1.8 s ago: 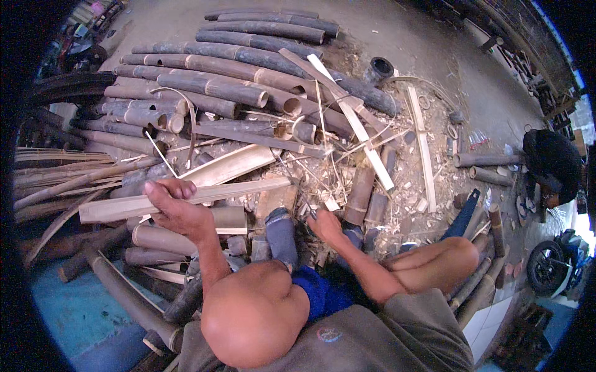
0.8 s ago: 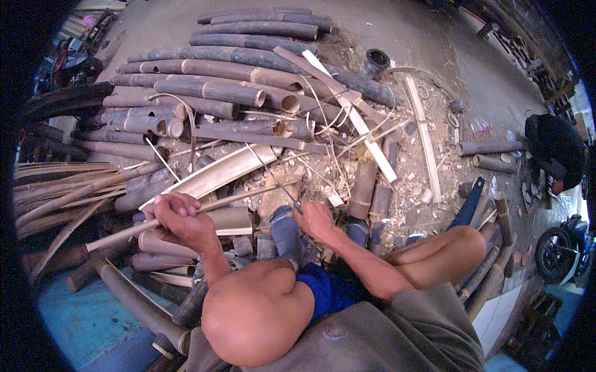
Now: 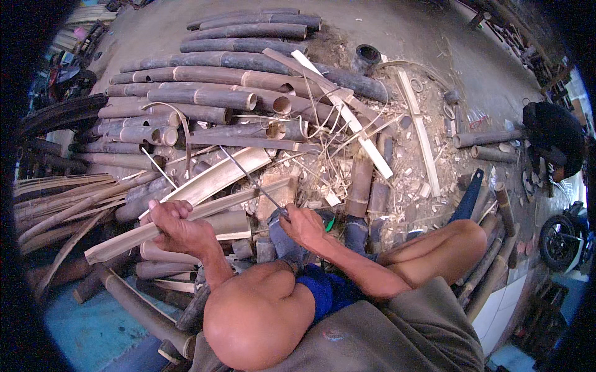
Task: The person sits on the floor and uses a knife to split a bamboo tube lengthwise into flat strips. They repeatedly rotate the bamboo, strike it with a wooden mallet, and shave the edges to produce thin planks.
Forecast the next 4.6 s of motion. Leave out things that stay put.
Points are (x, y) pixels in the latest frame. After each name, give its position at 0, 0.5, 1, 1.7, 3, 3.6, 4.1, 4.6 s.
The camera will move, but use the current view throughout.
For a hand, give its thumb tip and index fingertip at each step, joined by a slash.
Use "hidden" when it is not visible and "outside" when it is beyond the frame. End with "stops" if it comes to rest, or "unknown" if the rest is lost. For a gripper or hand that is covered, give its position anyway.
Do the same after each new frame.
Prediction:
long-bladed knife: (256, 184) (240, 196) (294, 178) (303, 185) (282, 182) (258, 199) (250, 204) (288, 188)
flat bamboo strip with dark skin: (196, 213) (190, 210) (163, 213) (149, 219) (176, 218) (201, 214) (185, 215) (171, 223)
left hand: (150, 199)/(162, 214) (151, 200)/(160, 212) (147, 197)/(157, 209) (139, 206)/(152, 210) (142, 207)/(162, 217) (149, 208)/(173, 224) (148, 213)/(165, 227) (149, 210)/(166, 223)
right hand: (278, 223)/(286, 216) (285, 221)/(292, 214) (307, 205)/(315, 203) (308, 208)/(317, 206) (293, 211)/(302, 206) (279, 224)/(288, 216) (275, 232)/(283, 222) (300, 215)/(309, 210)

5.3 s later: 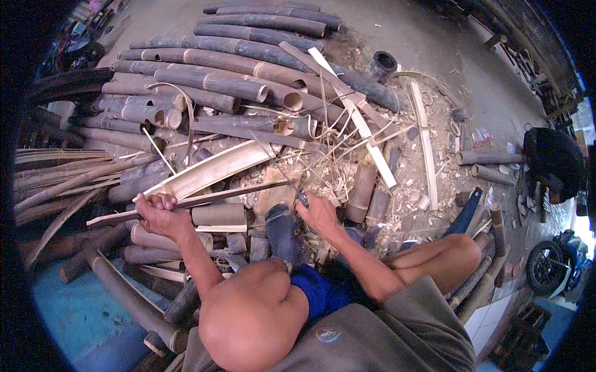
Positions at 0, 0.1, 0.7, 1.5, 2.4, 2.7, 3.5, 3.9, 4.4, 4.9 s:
long-bladed knife: (284, 173) (279, 174) (357, 156) (323, 171) (327, 194) (315, 189) (210, 193) (261, 164) (233, 188) (273, 177)
flat bamboo strip with dark skin: (191, 202) (193, 200) (197, 208) (204, 198) stops
flat bamboo strip with dark skin: (259, 136) (259, 136) (259, 136) (259, 136) (187, 134) (190, 172) (223, 199) (223, 195) (221, 197) (208, 194)
left hand: (138, 192)/(152, 205) (137, 194)/(151, 206) (167, 192)/(174, 192) (210, 141)/(206, 141) (124, 115)/(148, 113) (106, 140)/(125, 139) (131, 189)/(143, 170) (118, 190)/(132, 174) (124, 186)/(124, 164) (106, 185)/(114, 165)
right hand: (299, 204)/(308, 199) (296, 202)/(304, 198) (351, 180)/(361, 178) (332, 207)/(335, 215) (327, 221)/(328, 228) (321, 226)/(328, 221) (250, 224)/(258, 214) (275, 205)/(284, 199) (261, 218)/(270, 208) (282, 209)/(291, 204)

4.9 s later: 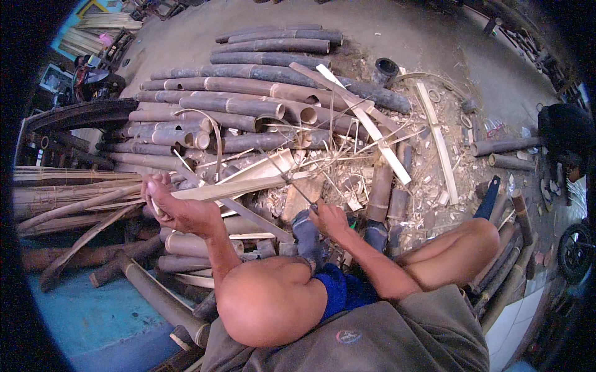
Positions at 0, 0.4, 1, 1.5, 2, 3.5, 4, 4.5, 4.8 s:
long-bladed knife: (294, 186) (291, 191) (221, 208) (291, 181) (305, 187) (295, 197) (319, 183) (318, 185) (285, 188)
flat bamboo strip with dark skin: (233, 189) (236, 198) (244, 191) (245, 194) (247, 193) (250, 194) (245, 201) (229, 201) (218, 198)
left hand: (148, 187)/(154, 175) (133, 191)/(129, 174) (141, 194)/(127, 177) (135, 197)/(131, 176) (131, 207)/(132, 183) (119, 205)/(143, 218) (122, 227)/(145, 239) (119, 224)/(140, 228) (118, 206)/(136, 211)
right hand: (305, 215)/(313, 210) (312, 231)/(321, 224) (290, 232)/(297, 222) (313, 217)/(321, 210) (313, 217)/(322, 211) (318, 220)/(327, 217) (329, 211)/(336, 211) (326, 209)/(336, 211) (307, 223)/(315, 218)

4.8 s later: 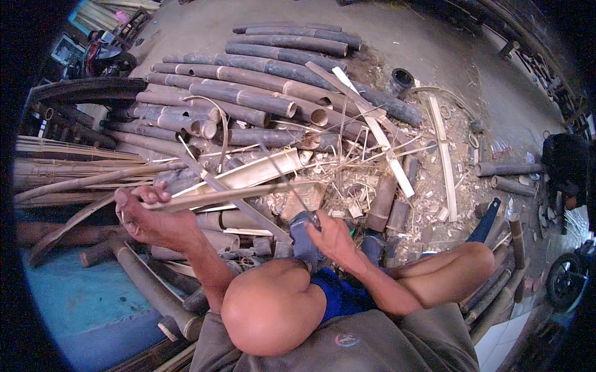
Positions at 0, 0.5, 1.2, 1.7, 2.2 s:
long-bladed knife: (291, 187) (212, 207) (277, 200) (322, 190) (323, 196)
flat bamboo strip with dark skin: (228, 194) (236, 208) (238, 203) (239, 200) (224, 186)
left hand: (120, 190)/(137, 197) (150, 197)/(163, 207) (157, 190)/(153, 197) (134, 196)/(145, 201) (112, 179)/(132, 173)
right hand: (309, 225)/(318, 220) (272, 245)/(282, 231) (298, 230)/(308, 222) (324, 218)/(332, 215) (321, 220)/(328, 217)

